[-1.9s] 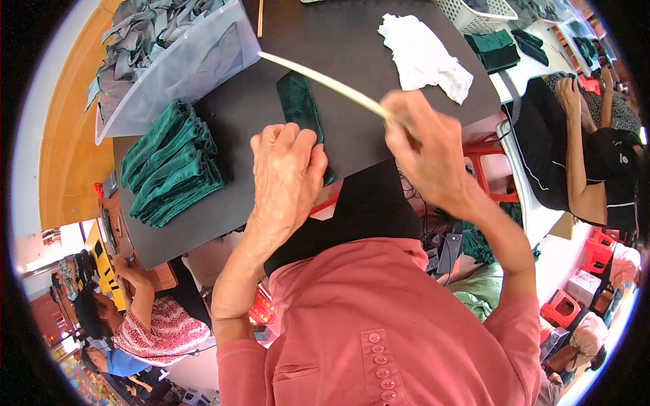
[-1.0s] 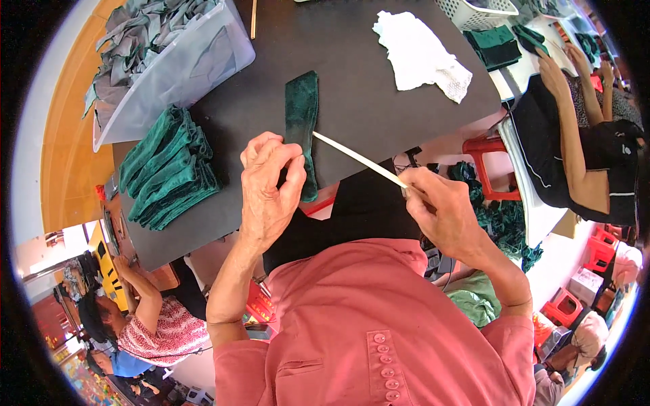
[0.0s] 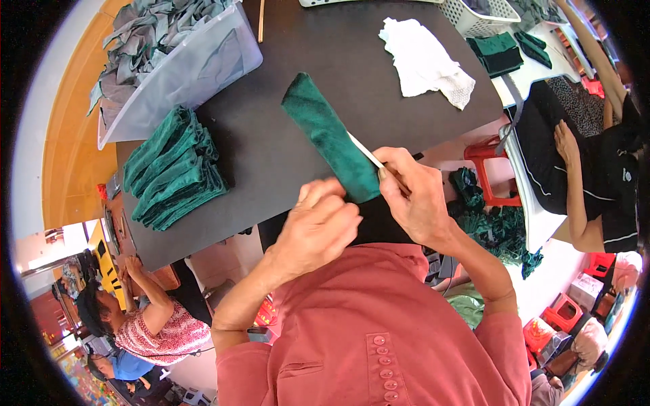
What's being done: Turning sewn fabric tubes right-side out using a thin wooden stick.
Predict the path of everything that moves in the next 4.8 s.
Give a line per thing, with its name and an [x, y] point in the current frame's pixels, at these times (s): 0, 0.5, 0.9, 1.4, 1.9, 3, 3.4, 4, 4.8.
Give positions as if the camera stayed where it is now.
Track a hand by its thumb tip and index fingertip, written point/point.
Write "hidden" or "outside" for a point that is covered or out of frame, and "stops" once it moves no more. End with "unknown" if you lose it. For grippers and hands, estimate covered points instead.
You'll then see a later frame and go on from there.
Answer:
dark green velvet fabric tube: [333, 140] [324, 159] [335, 146] [311, 131] [324, 140] [325, 153] [330, 163] stops
thin pale wooden stick: [368, 153] [358, 169] [367, 161] [361, 155] [367, 161] [365, 172] [366, 183] [362, 157] [360, 176]
left hand: [348, 217]/[345, 205] [322, 128]/[336, 134] [326, 133]/[344, 119] [333, 120]/[360, 142] [345, 123]/[378, 143] [282, 137]/[296, 125] [296, 147]/[323, 143] [291, 146]/[301, 149] [304, 149]/[326, 152]
right hand: [384, 176]/[382, 164] [381, 186]/[374, 173] [385, 180]/[379, 166] [386, 172]/[380, 155] [382, 173]/[380, 161] [374, 184]/[369, 175] [375, 194]/[366, 185] [381, 171]/[381, 156] [367, 188]/[358, 180]

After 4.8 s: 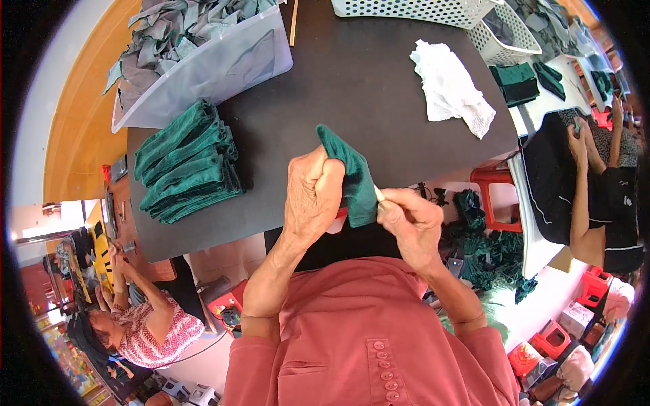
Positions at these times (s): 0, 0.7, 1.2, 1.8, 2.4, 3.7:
dark green velvet fabric tube: [355, 176] [367, 176] [342, 166] [347, 166] [384, 126] [345, 135]
thin pale wooden stick: [379, 194] [394, 193] [391, 185] [393, 177] [411, 159] [384, 149]
left hand: [328, 161]/[349, 167] [334, 152]/[348, 128] [344, 111]/[346, 109] [363, 109]/[366, 107] [329, 91]/[360, 75] [363, 149]/[343, 167]
right hand: [385, 206]/[376, 198] [399, 201]/[394, 202] [418, 195]/[418, 192] [416, 186]/[415, 174] [413, 179]/[404, 172] [383, 160]/[379, 141]

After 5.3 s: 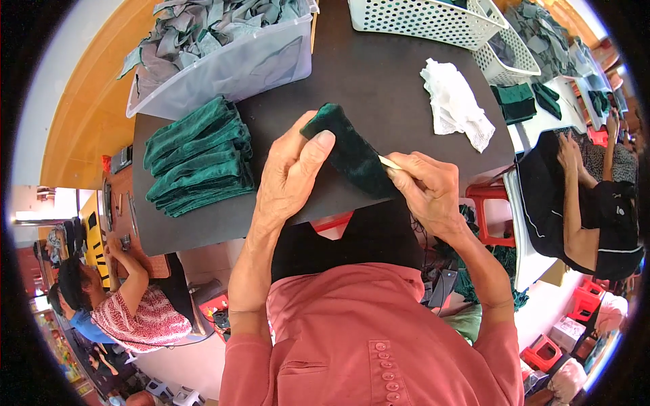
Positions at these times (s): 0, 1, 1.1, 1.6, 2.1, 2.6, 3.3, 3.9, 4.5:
dark green velvet fabric tube: [351, 152] [367, 165] [366, 166] [366, 172] [378, 159] [381, 161] [375, 172] [374, 189] [364, 203]
thin pale wooden stick: [388, 162] [394, 169] [394, 169] [385, 183] [398, 166] [403, 169] [386, 189] [394, 198] hidden
left hand: [332, 137]/[337, 129] [331, 135]/[340, 129] [330, 135]/[338, 126] [339, 132]/[341, 152] [342, 128]/[351, 136] [344, 131]/[355, 134] [344, 152]/[358, 150] [345, 175]/[367, 165] [351, 175]/[369, 169]
right hand: [393, 173]/[390, 157] [401, 176]/[398, 161] [402, 178]/[399, 163] [386, 193]/[379, 186] [400, 175]/[399, 166] [401, 180]/[400, 166] [389, 186]/[387, 178] [390, 199]/[395, 185] [381, 210]/[369, 211]

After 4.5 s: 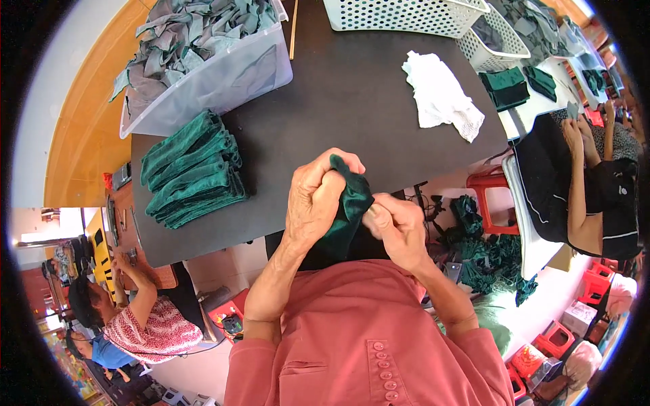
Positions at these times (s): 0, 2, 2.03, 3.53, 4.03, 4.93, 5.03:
dark green velvet fabric tube: [351, 203] [357, 207] [356, 207] [306, 121] [340, 125] [338, 128] [336, 135]
thin pale wooden stick: hidden hidden hidden [400, 172] [367, 150] stops
left hand: [336, 177]/[354, 170] [332, 181]/[345, 180] [333, 182]/[341, 184] [276, 103]/[293, 103] [321, 91]/[330, 89] [306, 158]/[329, 163] [303, 170]/[320, 179]
right hand: [369, 210]/[359, 211] [372, 214]/[359, 218] [373, 211]/[363, 210] [391, 157]/[392, 163] [342, 71]/[345, 83] [365, 73]/[367, 76] [363, 78]/[366, 81]

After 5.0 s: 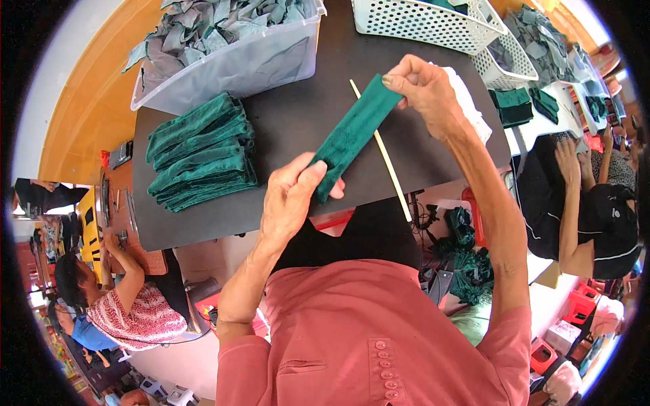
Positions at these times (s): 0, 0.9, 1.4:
dark green velvet fabric tube: [354, 133] [185, 133] [208, 173]
left hand: [321, 163]/[335, 174] [144, 158]/[144, 151] [176, 185]/[174, 177]
right hand: [385, 81]/[387, 85] [232, 111]/[228, 110] [243, 162]/[250, 159]

